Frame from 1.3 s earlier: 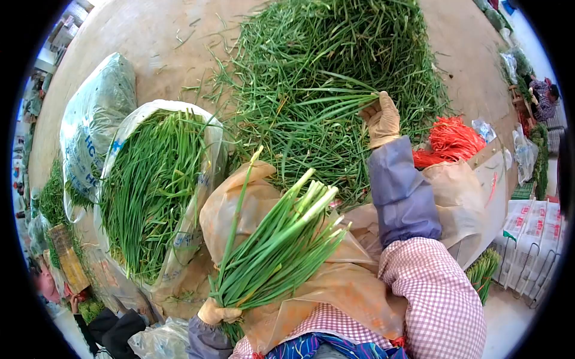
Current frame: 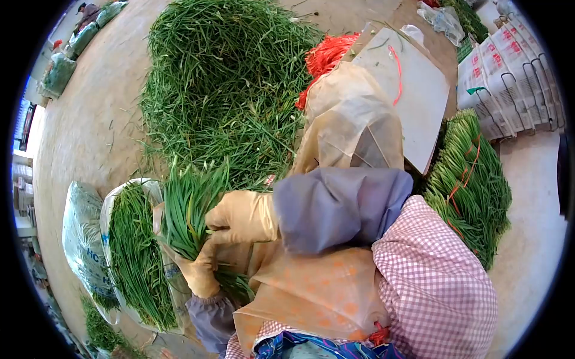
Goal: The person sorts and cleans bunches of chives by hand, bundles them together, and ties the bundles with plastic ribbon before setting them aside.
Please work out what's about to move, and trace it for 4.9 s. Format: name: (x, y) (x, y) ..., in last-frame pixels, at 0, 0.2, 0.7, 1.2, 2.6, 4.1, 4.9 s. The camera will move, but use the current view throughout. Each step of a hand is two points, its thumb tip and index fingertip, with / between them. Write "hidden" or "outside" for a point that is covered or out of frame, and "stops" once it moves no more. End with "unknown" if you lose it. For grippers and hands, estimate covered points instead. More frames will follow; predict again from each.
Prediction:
large bunch of green chives: (196, 215) (189, 213) (178, 220) (173, 249) (182, 253) (203, 248) (203, 246)
left hand: (202, 236)/(188, 231) (205, 238)/(197, 234) (180, 272)/(179, 253) (197, 293)/(200, 280) (189, 299)/(204, 280) (212, 300)/(226, 289) (213, 300)/(225, 284)
right hand: (217, 239)/(221, 230) (305, 146)/(291, 141) (363, 73)/(361, 61) (190, 260)/(176, 255) (202, 277)/(191, 276) (202, 200)/(203, 201) (197, 163)/(199, 162)

